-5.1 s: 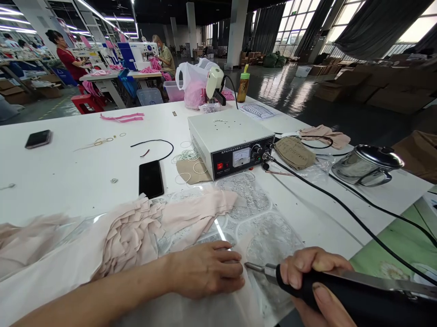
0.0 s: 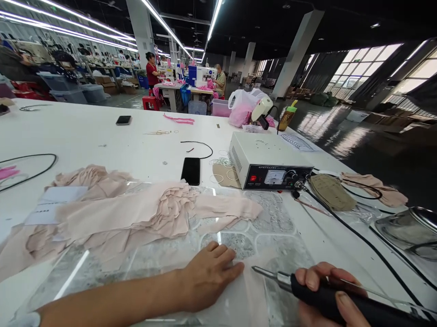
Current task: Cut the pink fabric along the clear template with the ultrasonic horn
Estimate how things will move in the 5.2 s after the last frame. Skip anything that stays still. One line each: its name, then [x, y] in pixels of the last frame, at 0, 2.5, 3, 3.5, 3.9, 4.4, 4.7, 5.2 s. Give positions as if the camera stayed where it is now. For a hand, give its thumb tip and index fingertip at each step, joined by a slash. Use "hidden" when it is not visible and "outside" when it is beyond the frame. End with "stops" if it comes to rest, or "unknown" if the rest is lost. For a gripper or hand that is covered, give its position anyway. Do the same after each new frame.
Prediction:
black-handled ultrasonic horn: [338, 302] hidden [299, 280] stops
thin pale pink fabric piece: [232, 302] hidden [197, 299] [167, 291] [139, 284] [162, 274] [154, 287] [162, 281]
clear plastic template: [224, 292] hidden [196, 290] [173, 280] [143, 270] hidden hidden hidden
left hand: [229, 276]/[242, 268] [230, 294]/[228, 288] [199, 264]/[199, 268] [157, 275]/[159, 278] [108, 256]/[105, 267] [140, 283]/[158, 271] [147, 274]/[166, 265] [173, 245]/[184, 244]

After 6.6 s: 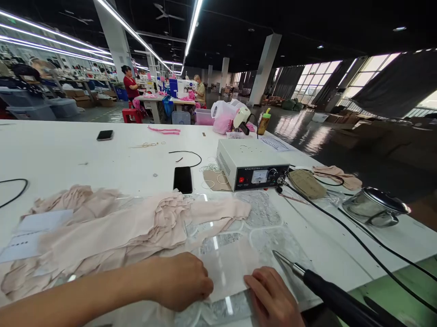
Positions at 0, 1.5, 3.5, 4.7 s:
black-handled ultrasonic horn: [331, 294] [331, 294] [350, 288] [345, 268]
thin pale pink fabric piece: [215, 271] [198, 298] stops
clear plastic template: [222, 268] [231, 272] [229, 278] [229, 278]
left hand: [199, 297]/[197, 306] [255, 280]/[263, 276] stops
right hand: [258, 286]/[244, 281] [296, 294]/[299, 284] [323, 291]/[342, 277] [365, 273]/[354, 271]

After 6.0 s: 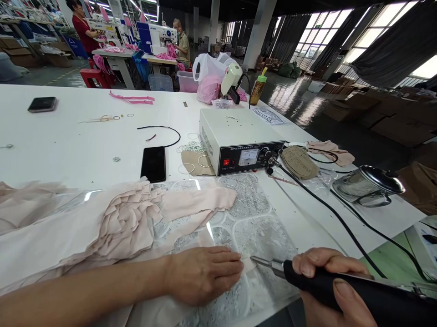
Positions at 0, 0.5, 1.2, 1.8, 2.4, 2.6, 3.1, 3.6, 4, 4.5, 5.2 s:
black-handled ultrasonic horn: [341, 289] [350, 298] [345, 299] [338, 297] [341, 307] [344, 308] [369, 304] [401, 307] [388, 301] [366, 294] [343, 310]
left hand: [233, 286]/[240, 279] [232, 287]/[241, 279] [231, 287]/[236, 281] [230, 287]/[236, 282] [230, 288]/[235, 281] [229, 289]/[235, 281] [232, 286]/[240, 284] [230, 276]/[224, 271] [229, 277]/[223, 272] [220, 282]/[221, 278] [221, 282]/[222, 279]
right hand: [336, 274]/[330, 271] [345, 282]/[337, 277] [339, 284]/[328, 277] [328, 283]/[321, 275] [330, 294]/[325, 290] [342, 300]/[333, 291] [340, 283]/[335, 274] [342, 271]/[336, 262] [341, 269]/[333, 261] [339, 272]/[332, 262] [342, 296]/[330, 284]

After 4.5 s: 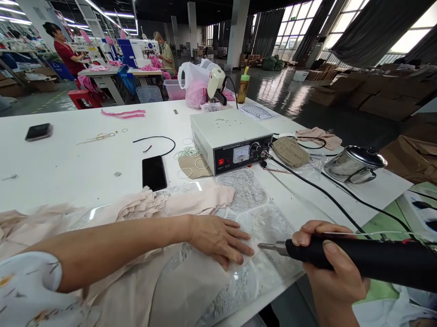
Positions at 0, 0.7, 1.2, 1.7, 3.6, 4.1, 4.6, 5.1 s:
black-handled ultrasonic horn: [348, 255] [329, 270] [325, 269] [322, 273] [287, 289] [301, 286] [314, 283] [327, 280]
left hand: [229, 272]/[230, 268] [230, 272]/[231, 269] [232, 273]/[231, 271] [227, 272]/[230, 271] [227, 275]/[232, 278] [227, 274]/[231, 273] [228, 272]/[229, 271] [226, 272]/[212, 276]
right hand: [326, 241]/[321, 234] [327, 259]/[318, 252] [320, 256]/[313, 250] [320, 262]/[313, 257] [286, 278]/[286, 276] unknown

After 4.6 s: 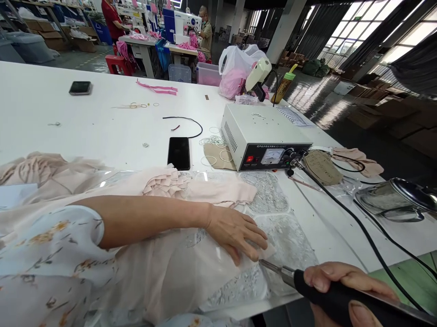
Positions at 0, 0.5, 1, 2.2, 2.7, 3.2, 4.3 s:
black-handled ultrasonic horn: [358, 307] [372, 309] [381, 310] [353, 304] [345, 305] [336, 306] outside
thin pale pink fabric piece: [199, 271] [199, 271] [199, 271] [199, 271] [199, 271] [199, 271] [240, 277]
clear plastic template: [215, 259] [215, 259] [215, 259] [215, 259] [215, 259] [215, 259] [225, 269]
left hand: [240, 265]/[242, 264] [239, 264]/[225, 263] [237, 264]/[228, 271] [237, 262]/[225, 271] [235, 261]/[225, 270] [234, 262]/[225, 271] [244, 293]/[253, 272]

